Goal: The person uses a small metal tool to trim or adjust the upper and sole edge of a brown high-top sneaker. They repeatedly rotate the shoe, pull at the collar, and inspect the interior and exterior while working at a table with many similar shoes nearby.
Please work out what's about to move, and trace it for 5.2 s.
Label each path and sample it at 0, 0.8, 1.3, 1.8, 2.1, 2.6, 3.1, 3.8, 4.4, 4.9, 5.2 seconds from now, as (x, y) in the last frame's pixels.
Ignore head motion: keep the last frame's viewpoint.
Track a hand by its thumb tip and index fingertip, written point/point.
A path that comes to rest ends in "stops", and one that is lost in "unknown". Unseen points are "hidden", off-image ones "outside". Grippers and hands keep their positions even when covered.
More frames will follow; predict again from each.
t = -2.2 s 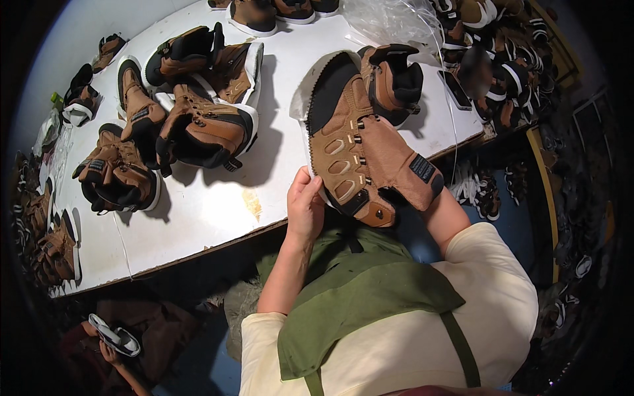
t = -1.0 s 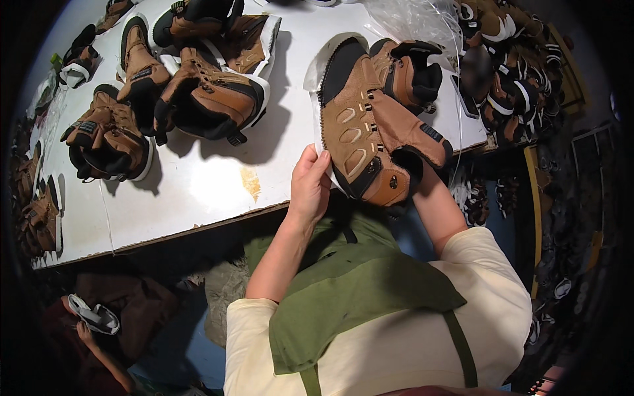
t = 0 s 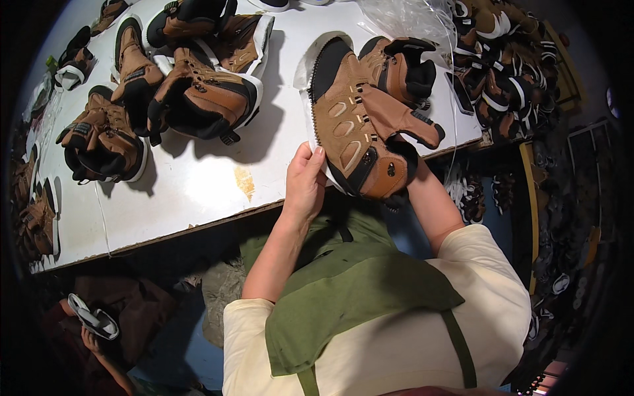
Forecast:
brown high-top sneaker: (361, 121) (358, 125) (362, 126) (353, 127) (348, 129) (340, 131) (339, 131) (343, 131) (360, 130) (363, 130) (358, 129)
left hand: (318, 146)/(329, 141) (319, 148)/(322, 148) (327, 153)/(328, 149) (329, 149)/(325, 139) (325, 149)/(317, 143) (312, 150)/(312, 142) (312, 149)/(310, 145) (312, 152)/(273, 135) (332, 134)/(327, 128) (329, 133)/(331, 125) (316, 126)/(326, 116)
right hand: (365, 104)/(349, 101) (363, 107)/(349, 101) (366, 112)/(351, 104) (362, 114)/(345, 105) (357, 115)/(341, 105) (350, 115)/(335, 106) (347, 115)/(333, 107) (364, 119)/(348, 116) (376, 118)/(359, 114) (376, 121)/(359, 117) (372, 117)/(355, 115)

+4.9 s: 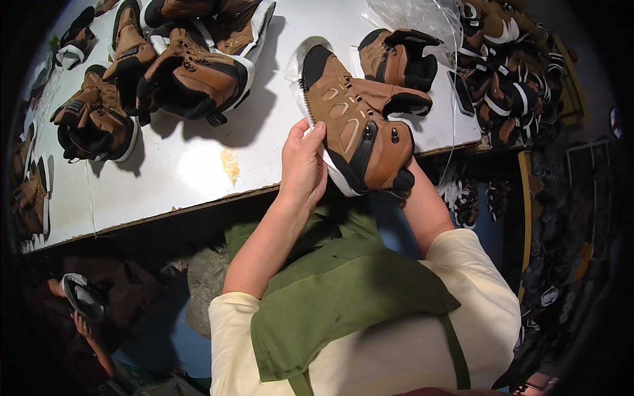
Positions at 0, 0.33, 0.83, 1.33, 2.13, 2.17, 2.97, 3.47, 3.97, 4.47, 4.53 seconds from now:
brown high-top sneaker: (357, 121) (351, 119) (344, 111) (352, 93) (363, 97) (363, 98) (365, 98) (367, 100) (334, 101) (330, 71) (330, 67)
left hand: (319, 121)/(323, 113) (307, 112)/(319, 104) (293, 98)/(305, 91) (295, 93)/(303, 97) (342, 126)/(317, 96) (342, 126)/(317, 96) (339, 129)/(319, 97) (337, 130)/(320, 97) (320, 147)/(327, 136) (302, 124)/(305, 111) (299, 118)/(300, 108)
right hand: (372, 112)/(354, 108) (367, 108)/(350, 105) (364, 108)/(347, 107) (370, 117)/(371, 128) (396, 86)/(369, 78) (398, 87)/(370, 78) (402, 95)/(380, 85) (397, 99)/(377, 90) (370, 98)/(360, 91) (376, 85)/(368, 89) (380, 86)/(371, 86)

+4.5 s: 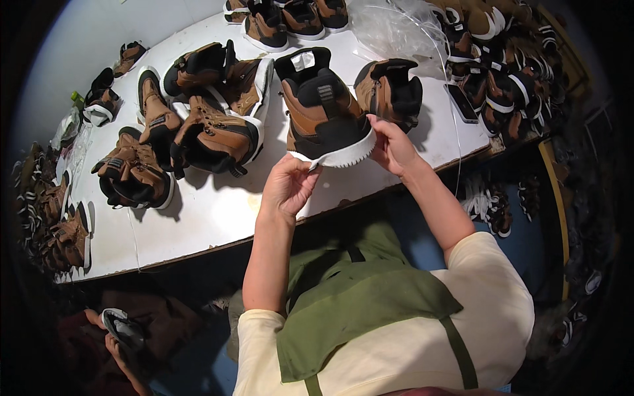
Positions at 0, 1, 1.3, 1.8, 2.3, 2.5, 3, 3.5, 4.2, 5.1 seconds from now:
brown high-top sneaker: (323, 114) (314, 110) (315, 110) (319, 112) (318, 115) (317, 118) (318, 114) (324, 117) (369, 111) (382, 128)
small metal thread snips: hidden (376, 122) (373, 121) (371, 127) (376, 137) (376, 141) (376, 149) (385, 161) hidden hidden
left hand: (305, 162)/(305, 153) (287, 138)/(283, 137) (311, 159)/(286, 138) (318, 168)/(295, 151) (319, 169)/(296, 155) (316, 172)/(296, 161) (299, 159)/(294, 167) (311, 151)/(318, 157) (364, 189)/(360, 179) (378, 154)/(386, 148)
right hand: (370, 120)/(363, 122) (349, 139)/(349, 113) (348, 144)/(350, 120) (355, 156)/(363, 136) (354, 151)/(362, 131) (352, 153)/(362, 134) (355, 147)/(366, 141) (370, 137)/(369, 120) (414, 119)/(430, 117) (426, 161)/(439, 154)

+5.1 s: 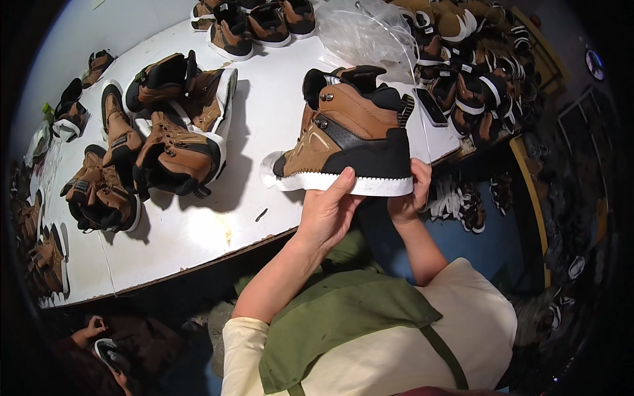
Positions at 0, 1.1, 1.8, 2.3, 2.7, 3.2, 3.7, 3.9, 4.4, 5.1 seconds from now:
brown high-top sneaker: (349, 141) (354, 159) (351, 156) (347, 160) (336, 177) (334, 174) (328, 175) (328, 171) (314, 187) (313, 186)
left hand: (345, 170)/(354, 162) (356, 226)/(361, 200) (277, 227)/(268, 208) (265, 213)/(261, 209) (274, 177)/(273, 174) (268, 174)/(273, 179) (271, 172)/(276, 179) (258, 173)/(251, 166) (272, 125)/(271, 123) (251, 121)/(263, 125)
right hand: (395, 171)/(409, 163) (378, 164)/(351, 158) (378, 165)/(350, 159) (372, 169)/(344, 164) (378, 173)/(350, 169) (373, 175)/(346, 172) (368, 173)/(342, 170) (365, 167)/(339, 164) (352, 187)/(331, 188) (358, 187)/(344, 186)

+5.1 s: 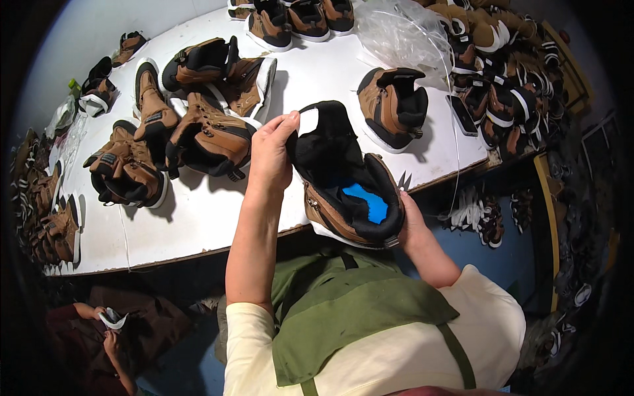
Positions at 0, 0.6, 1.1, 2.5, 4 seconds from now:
brown high-top sneaker: (347, 180) (347, 180) (351, 173) (343, 165) (335, 170)
small metal thread snips: (404, 182) (409, 178) (424, 172) (415, 183) hidden
left hand: (294, 110)/(304, 116) (299, 122)/(308, 119) (282, 136)/(292, 126) (307, 195)/(310, 196) (336, 212)/(329, 197)
right hand: (389, 186)/(375, 184) (388, 178)/(387, 180) (399, 171)/(389, 166) (390, 179)/(384, 165) (406, 179)/(398, 160)

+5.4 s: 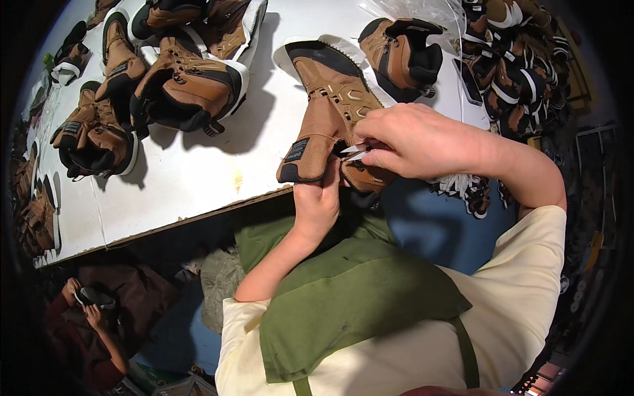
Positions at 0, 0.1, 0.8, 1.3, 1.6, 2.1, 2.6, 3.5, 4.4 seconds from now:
brown high-top sneaker: (330, 119) (331, 119) (334, 121) (337, 121) (337, 121) (337, 122) (335, 123) (351, 114) (338, 89)
small metal thread snips: (357, 151) (357, 152) (353, 158) (352, 161) (352, 162) (351, 161) (350, 160) hidden (414, 73)
left hand: (336, 162)/(338, 153) (336, 161)/(338, 152) (335, 166)/(337, 158) (337, 167)/(336, 152) (337, 169)/(335, 154) (337, 169)/(335, 153) (334, 167)/(332, 152) (311, 134)/(322, 133) (291, 194)/(287, 207)
right hand: (370, 158)/(376, 146) (371, 157)/(374, 145) (367, 157)/(365, 147) (367, 160)/(365, 154) (366, 161)/(364, 157) (363, 160)/(359, 157) (361, 160)/(356, 155) (394, 119)/(387, 109) (395, 74)/(392, 73)

